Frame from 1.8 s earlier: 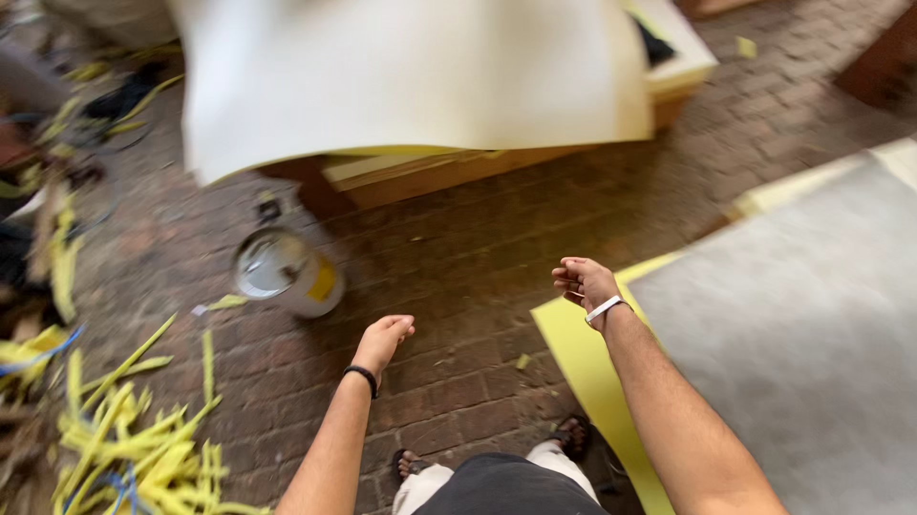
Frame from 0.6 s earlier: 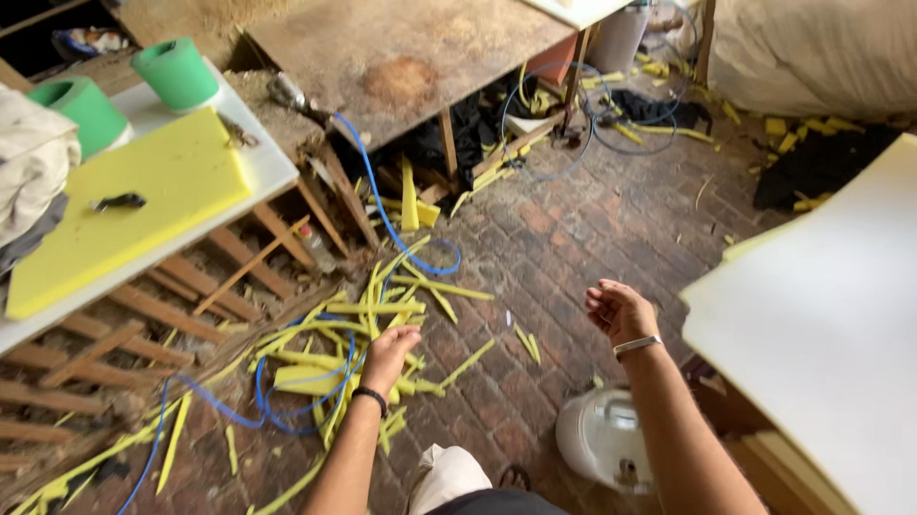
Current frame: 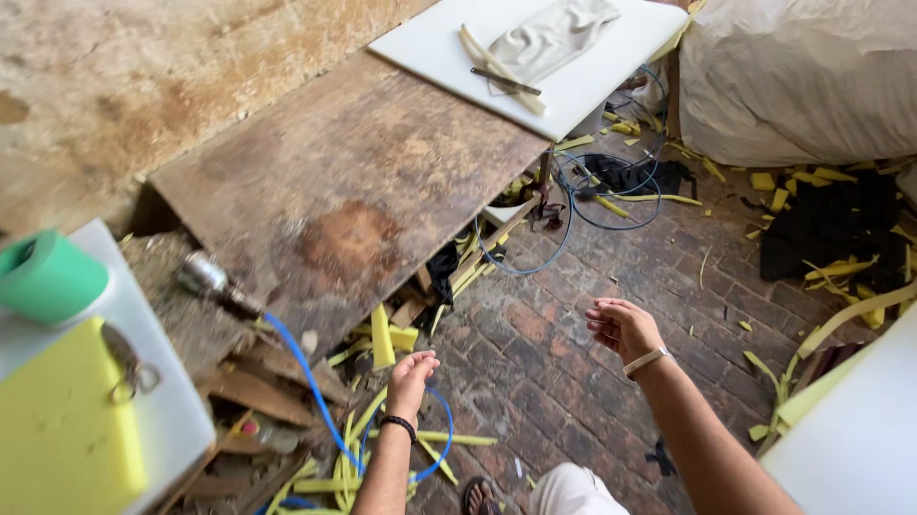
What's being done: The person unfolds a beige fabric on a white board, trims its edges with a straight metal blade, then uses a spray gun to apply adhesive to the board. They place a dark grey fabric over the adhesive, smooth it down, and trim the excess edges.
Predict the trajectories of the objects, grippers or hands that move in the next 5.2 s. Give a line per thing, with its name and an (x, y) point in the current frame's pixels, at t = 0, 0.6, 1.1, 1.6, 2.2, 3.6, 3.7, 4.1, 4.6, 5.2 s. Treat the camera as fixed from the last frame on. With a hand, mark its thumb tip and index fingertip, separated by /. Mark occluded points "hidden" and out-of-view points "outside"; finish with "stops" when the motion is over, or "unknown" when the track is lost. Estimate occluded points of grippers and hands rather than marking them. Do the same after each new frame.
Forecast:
straight metal blade: (506, 82) (506, 82) (506, 82) (492, 80) (471, 201) (342, 186) (332, 185) (398, 110) (492, 75) (507, 70)
large white foam board: (552, 50) (552, 50) (552, 50) (552, 50) (552, 50) (552, 50) (552, 50) (552, 50) (552, 50) (524, 70)
left hand: (429, 361)/(433, 356) (456, 207)/(456, 207) (454, 171)/(449, 172) (465, 207)/(462, 210) (485, 284)/(480, 289) (333, 286)/(328, 286) (330, 282)/(326, 281) (359, 206)/(358, 206) (434, 146)/(426, 150) (463, 112)/(453, 131)
right hand: (606, 304)/(599, 301) (572, 144)/(569, 144) (532, 113)/(533, 107) (515, 103)/(515, 101) (489, 196)/(478, 204) (378, 217)/(375, 222) (383, 201)/(376, 201) (435, 145)/(433, 140) (495, 107)/(506, 112) (510, 99)/(512, 111)

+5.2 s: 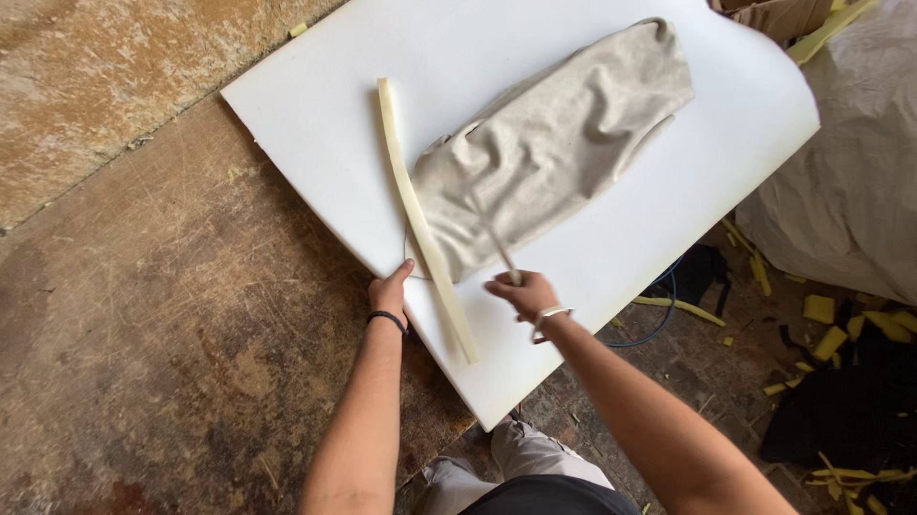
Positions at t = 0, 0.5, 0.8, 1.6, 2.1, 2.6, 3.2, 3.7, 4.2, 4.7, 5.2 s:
straight metal blade: (491, 233) (470, 239) (486, 228) (531, 238) (562, 246) (471, 328) (445, 320) (414, 306) (512, 284) stops
long cream foam strip: (417, 222) (433, 228) (459, 205) (803, 328) (740, 336) stops
large white foam board: (545, 157) (556, 160) (558, 159) (486, 211) (397, 272) (327, 299) (344, 272) stops
beige fabric with grey backing: (547, 152) (559, 150) (558, 147) (463, 217) (365, 289) (299, 327) (262, 315) (262, 315) (279, 344) (245, 339) (234, 353)
left hand: (409, 262)/(397, 273) (429, 262)/(421, 262) (426, 257)/(417, 256) (297, 336)/(287, 331) (186, 449)/(177, 443) (112, 484)/(99, 481) (351, 391)/(338, 356) (385, 330)/(385, 310) (313, 388)/(314, 380) (282, 421)/(286, 411) (262, 422)/(266, 411)
right hand: (487, 288)/(493, 288) (458, 285)/(468, 284) (501, 260)/(500, 258) (683, 284)/(694, 285) (531, 333)/(545, 311) (453, 399)/(468, 373) (450, 393)/(465, 373) (430, 392)/(440, 362) (444, 384)/(438, 397) outside outside

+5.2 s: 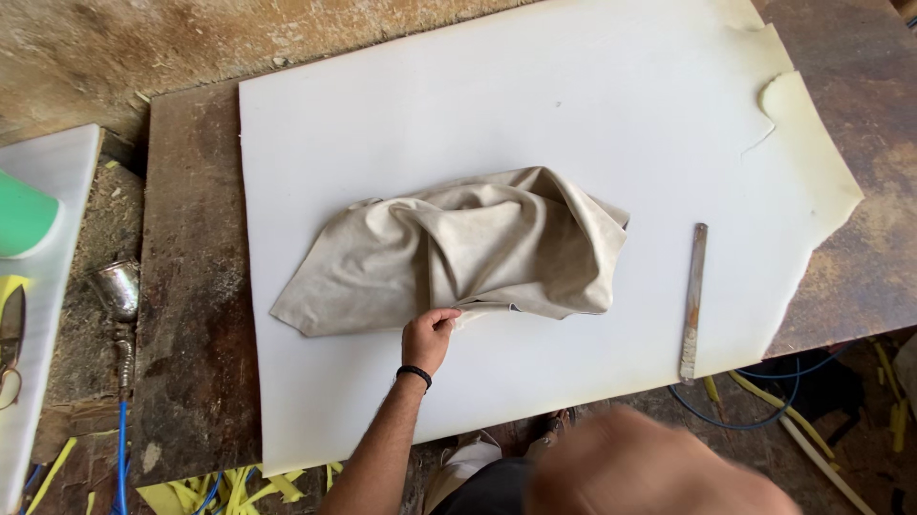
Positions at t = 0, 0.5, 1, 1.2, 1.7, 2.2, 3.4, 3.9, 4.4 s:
beige fabric with grey backing: (456, 255) (445, 253) (449, 249) (454, 252) (423, 241) (187, 34) (379, 266) (395, 266) (393, 271)
left hand: (453, 317)/(458, 311) (463, 296)/(465, 293) (371, 287)/(352, 268) (342, 274)/(310, 254) (264, 207)/(287, 213) outside (232, 411)/(248, 422) (279, 407)/(280, 416) (274, 409)/(271, 410)
right hand: outside/(528, 508) (475, 312)/(494, 265) (494, 282)/(520, 247) (487, 288)/(513, 252) (525, 196)/(516, 189) outside (577, 333)/(584, 298) (568, 354)/(573, 352) (575, 368)/(585, 368)

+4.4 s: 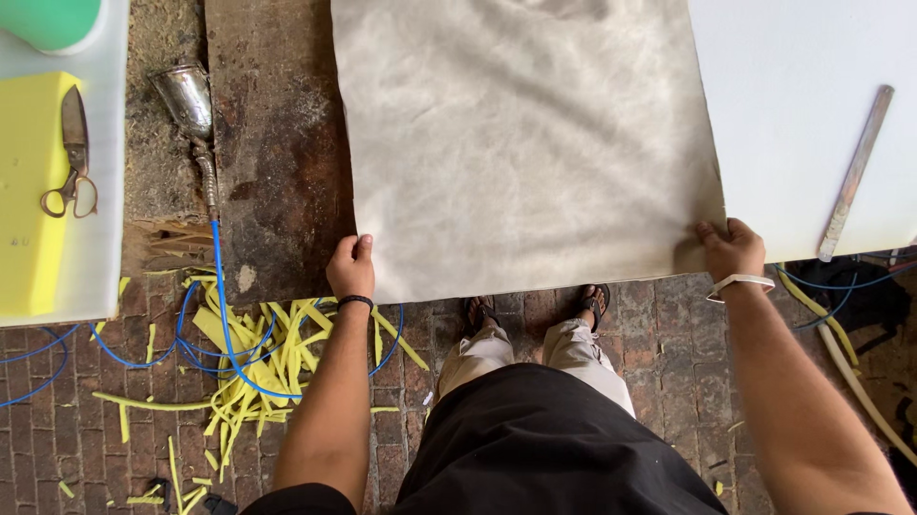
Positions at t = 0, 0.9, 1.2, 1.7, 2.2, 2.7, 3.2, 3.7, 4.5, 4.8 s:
beige fabric with grey backing: (523, 93) (516, 81) (524, 68) (522, 79) (525, 93) (530, 100) (533, 113) (508, 95) (509, 76) (509, 76)
left hand: (370, 236)/(363, 239) (366, 248)/(354, 254) (368, 246)/(357, 251) (372, 126)/(352, 122) (355, 82)/(346, 85) (456, 88)/(455, 70) (394, 111)/(366, 78) (571, 197)/(577, 151) (549, 213)/(529, 174) (448, 136)/(419, 103)
right hand: (698, 223)/(704, 227) (691, 229)/(703, 237) (692, 228)/(707, 234) (693, 138)/(714, 130) (680, 15)/(684, 18) (676, 26)/(686, 28) (707, 115)/(712, 134) (715, 225)/(720, 229) (588, 205)/(582, 175) (530, 152)/(535, 98)

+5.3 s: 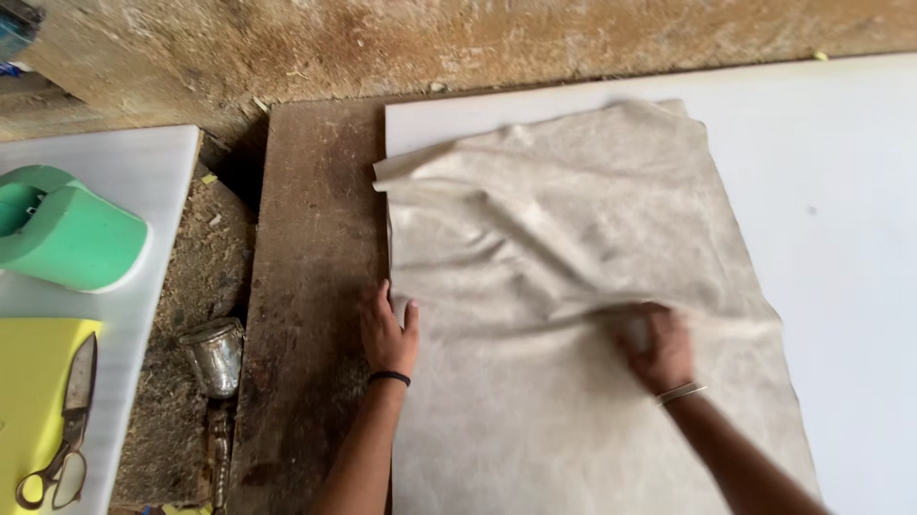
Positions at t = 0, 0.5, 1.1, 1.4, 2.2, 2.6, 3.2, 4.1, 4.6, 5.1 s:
beige fabric with grey backing: (580, 315) (592, 319) (588, 296) (591, 296) (586, 310) (572, 304) (552, 321) stops
left hand: (414, 295)/(381, 274) (400, 166)/(396, 177) (392, 139)/(384, 148) (396, 140)/(387, 143) (506, 201)/(493, 166) (457, 141)/(429, 112) (460, 139)/(432, 111) (550, 245)/(525, 203) (591, 374)/(568, 323) outside
right hand: (616, 329)/(634, 299) (696, 138)/(726, 137) (707, 108)/(716, 107) (723, 107)/(726, 108) (703, 113)/(710, 113) (693, 79)/(700, 76) (525, 184)/(515, 157) (644, 231)/(669, 206) (677, 334)/(742, 302) outside

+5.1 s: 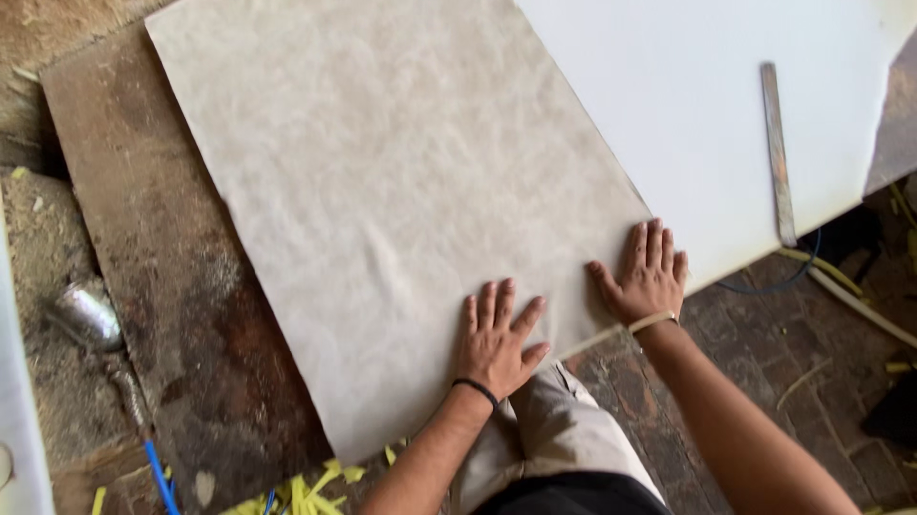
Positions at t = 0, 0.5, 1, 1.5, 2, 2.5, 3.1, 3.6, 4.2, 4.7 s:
straight metal blade: (777, 154) (777, 154) (777, 154) (777, 154) (777, 154) (777, 154) (777, 154) (777, 154) (777, 154) (676, 93)
beige fabric with grey backing: (401, 179) (418, 161) (410, 155) (411, 158) (393, 198) (404, 187) (410, 173) stops
left hand: (545, 340)/(536, 289) (520, 368)/(517, 339) (500, 358)/(505, 361) (506, 353)/(501, 353) (516, 194)/(487, 154) (641, 341)/(644, 291) (645, 356)/(632, 303) (545, 330)/(533, 319) (483, 238)/(453, 203) (486, 137)/(454, 105)
right hand: (589, 259)/(643, 218) (667, 251)/(676, 246) (666, 256)/(677, 255) (666, 268)/(671, 264) (684, 275)/(681, 275) (670, 276)/(674, 276) (646, 215)/(643, 192) (570, 353)/(533, 325) (716, 221)/(744, 199) (667, 164)/(667, 165)

